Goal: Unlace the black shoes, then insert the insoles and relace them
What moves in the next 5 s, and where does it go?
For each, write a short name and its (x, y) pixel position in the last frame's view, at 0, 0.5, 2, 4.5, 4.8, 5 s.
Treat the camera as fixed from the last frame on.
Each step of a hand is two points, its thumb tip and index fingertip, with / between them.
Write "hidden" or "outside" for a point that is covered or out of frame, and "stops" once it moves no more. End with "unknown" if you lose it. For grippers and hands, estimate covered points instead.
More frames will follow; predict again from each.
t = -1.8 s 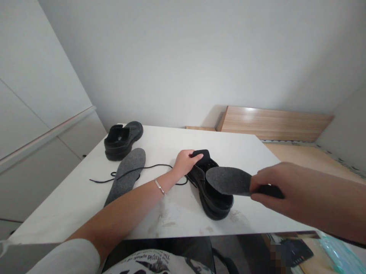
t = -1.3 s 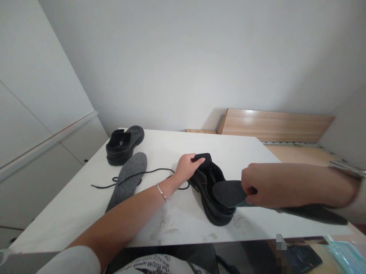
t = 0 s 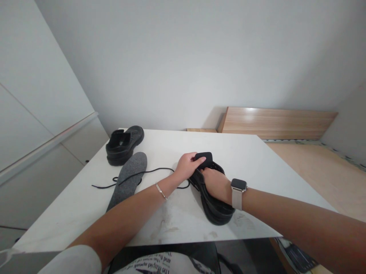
black shoelace: (172, 170) (172, 170) (168, 179) (203, 148) (205, 143) (204, 147)
left hand: (206, 159)/(199, 164) (206, 159)/(200, 164) (152, 170)/(152, 169) (79, 128)/(84, 118) (71, 120)/(73, 111) (71, 115)/(76, 109)
right hand: (204, 177)/(201, 180) (213, 189)/(204, 179) (194, 176)/(190, 181) unknown

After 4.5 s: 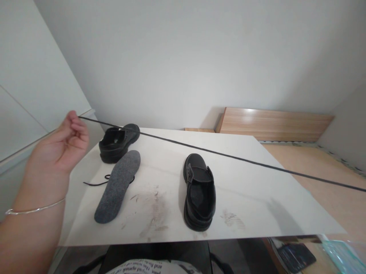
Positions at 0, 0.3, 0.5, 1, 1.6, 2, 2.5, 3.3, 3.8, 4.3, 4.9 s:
black leather shoe: (199, 192) (199, 192) (199, 192) (199, 192) (199, 192) (199, 192) (199, 192) (194, 203) (192, 206) stops
black shoelace: (197, 148) (200, 142) (196, 145) (173, 171) (183, 162) (185, 161) (186, 160) (179, 164) stops
left hand: (69, 124)/(73, 114) (62, 116)/(63, 107) (62, 111)/(66, 105) (150, 136)/(151, 137) (185, 167)/(186, 168) (187, 166)/(188, 167) (189, 165)/(189, 167) (178, 175)/(180, 177) (181, 176)/(183, 179) (178, 180)/(181, 183) (179, 178)/(185, 178)

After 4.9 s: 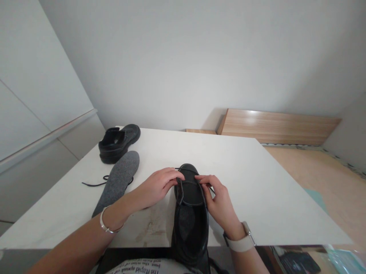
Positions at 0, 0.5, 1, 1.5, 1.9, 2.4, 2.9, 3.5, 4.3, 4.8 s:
left hand: (178, 181)/(184, 181) (178, 175)/(182, 182) (173, 175)/(178, 174) (175, 181)/(177, 182) (176, 179)/(179, 181) (175, 181)/(179, 182) (173, 180)/(179, 184) (172, 182)/(177, 185) (173, 179)/(179, 180) (173, 178)/(178, 180)

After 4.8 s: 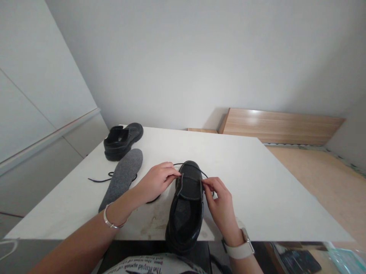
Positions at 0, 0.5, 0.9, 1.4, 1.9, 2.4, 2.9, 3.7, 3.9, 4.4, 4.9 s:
left hand: (176, 176)/(181, 178) (177, 174)/(186, 174) (178, 172)/(184, 179) (178, 174)/(179, 178) (177, 174)/(182, 180) (176, 173)/(179, 179) (178, 175)/(184, 176) (177, 176)/(178, 177) (179, 176)/(180, 177) (179, 174)/(182, 176) (189, 186)/(188, 180)
right hand: (206, 184)/(201, 185) (207, 184)/(201, 185) (206, 184)/(201, 185) (204, 187)/(201, 184) (206, 187)/(201, 185) (207, 188)/(202, 186) (189, 182)/(193, 175) (187, 186)/(184, 178) (186, 186)/(184, 179) (196, 184)/(186, 176) (203, 183)/(193, 182)

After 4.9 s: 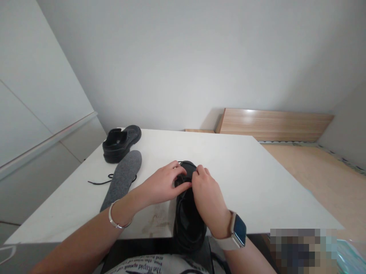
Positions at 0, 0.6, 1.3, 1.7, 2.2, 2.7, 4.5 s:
black leather shoe: (189, 205) (189, 205) (190, 206) (190, 206) (190, 206) (190, 206) (186, 194)
black shoelace: (181, 162) (182, 161) (173, 183) (172, 183) (172, 182) (173, 181) (197, 161)
left hand: (188, 183)/(186, 178) (179, 175)/(180, 180) (193, 170)/(188, 160) (179, 165)/(185, 165) (175, 171)/(178, 172) (177, 161)/(178, 162) (197, 184)/(199, 175)
right hand: (201, 181)/(192, 180) (201, 177)/(193, 178) (192, 170)/(191, 169) (194, 170)/(192, 170) (194, 166)/(192, 167) (192, 168)/(190, 168) outside

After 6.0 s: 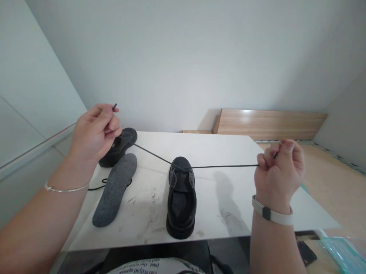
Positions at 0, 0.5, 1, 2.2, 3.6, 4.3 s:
left hand: (116, 110)/(113, 114) (114, 142)/(112, 145) (162, 171)/(163, 173) (170, 174)/(170, 175) stops
right hand: (287, 139)/(281, 144) (260, 169)/(258, 170) (201, 177)/(199, 177) (197, 177)/(194, 177) (198, 176)/(192, 176) (196, 178)/(190, 176)

